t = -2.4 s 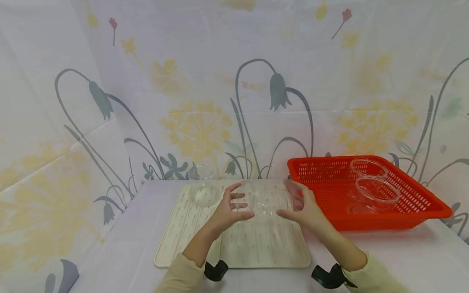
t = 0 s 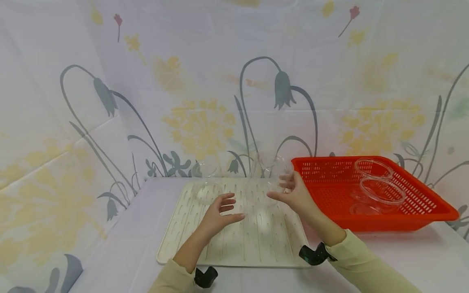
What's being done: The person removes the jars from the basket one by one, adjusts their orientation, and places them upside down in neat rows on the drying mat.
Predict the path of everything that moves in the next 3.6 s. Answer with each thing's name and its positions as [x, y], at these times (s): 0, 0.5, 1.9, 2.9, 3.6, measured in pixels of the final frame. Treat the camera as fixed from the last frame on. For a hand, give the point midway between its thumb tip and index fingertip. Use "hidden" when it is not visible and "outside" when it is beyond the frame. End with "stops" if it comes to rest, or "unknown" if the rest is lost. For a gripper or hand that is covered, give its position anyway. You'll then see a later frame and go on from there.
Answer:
clear plastic jar: [272, 187] [269, 179] [258, 182] stops
left hand: [241, 204] [227, 207] [172, 221] [167, 236] [167, 238]
right hand: [277, 182] [277, 176] [266, 179] [272, 178] [285, 165]

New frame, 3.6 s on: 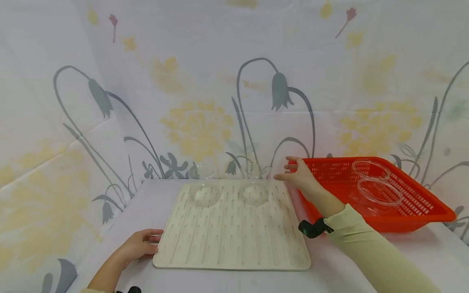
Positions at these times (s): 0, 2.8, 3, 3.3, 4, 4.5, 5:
clear plastic jar: [372, 202] [346, 197] [330, 192] [328, 192] [323, 189] [321, 187] [322, 184]
right hand: [283, 167] [358, 172] [348, 170] [346, 175] [333, 182] [327, 178] [325, 172]

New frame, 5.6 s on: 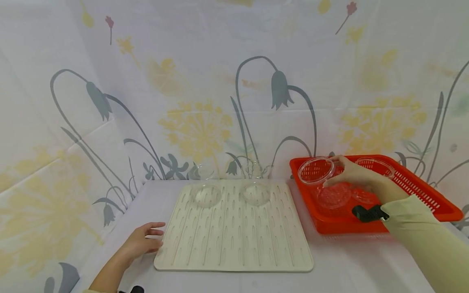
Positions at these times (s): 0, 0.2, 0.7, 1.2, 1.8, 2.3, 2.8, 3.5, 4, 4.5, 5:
clear plastic jar: [325, 183] [325, 183] [322, 181] [316, 178] [303, 177] [293, 179] [285, 182] [272, 188] [268, 191] [263, 190] [262, 188]
left hand: [167, 233] [172, 227] [189, 216] [203, 208] [221, 202] [234, 198] [243, 196] [252, 192] [254, 190] [249, 189] [242, 187]
right hand: [326, 171] [326, 171] [322, 168] [313, 166] [299, 168] [288, 171] [279, 174] [266, 183] [262, 189] [269, 181] [281, 186]

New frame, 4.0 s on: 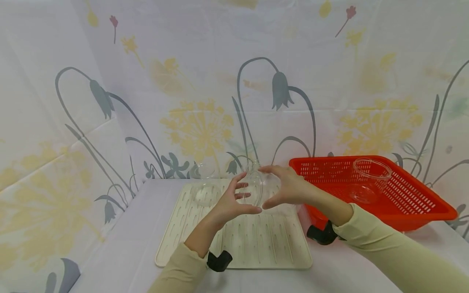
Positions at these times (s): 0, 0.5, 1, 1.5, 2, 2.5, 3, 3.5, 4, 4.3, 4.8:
clear plastic jar: [268, 190] [264, 188] [262, 187] [262, 187] [265, 189] [264, 190] [259, 187] [255, 186] [247, 189] [238, 192] [227, 201]
left hand: [255, 189] [249, 188] [243, 186] [244, 188] [252, 201] [254, 204] [243, 202] [225, 205] [207, 209] [195, 211] [178, 218]
right hand: [263, 187] [269, 180] [281, 185] [282, 184] [282, 176] [273, 181] [267, 181] [259, 183] [250, 187] [245, 190] [235, 196]

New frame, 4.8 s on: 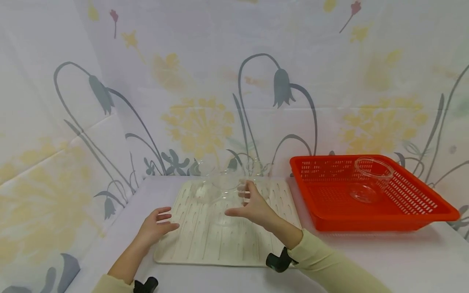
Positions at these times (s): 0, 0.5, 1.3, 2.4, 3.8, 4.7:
clear plastic jar: [227, 199] [217, 205] [202, 218] [198, 221] stops
left hand: [178, 216] [171, 223] [165, 236] stops
right hand: [235, 194] [225, 201] [212, 210] [221, 214] [273, 189] [315, 171]

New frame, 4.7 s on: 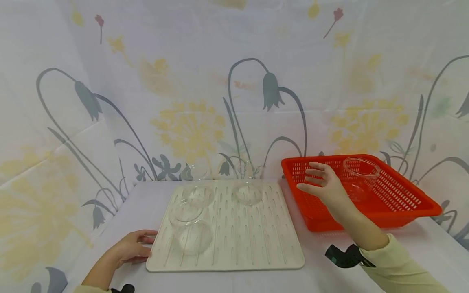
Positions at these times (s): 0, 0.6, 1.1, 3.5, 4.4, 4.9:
clear plastic jar: [358, 179] [358, 179] [358, 179] [324, 183] [308, 180] [309, 178]
right hand: [305, 172] [320, 162] [330, 155] [341, 174] [315, 175] [314, 171]

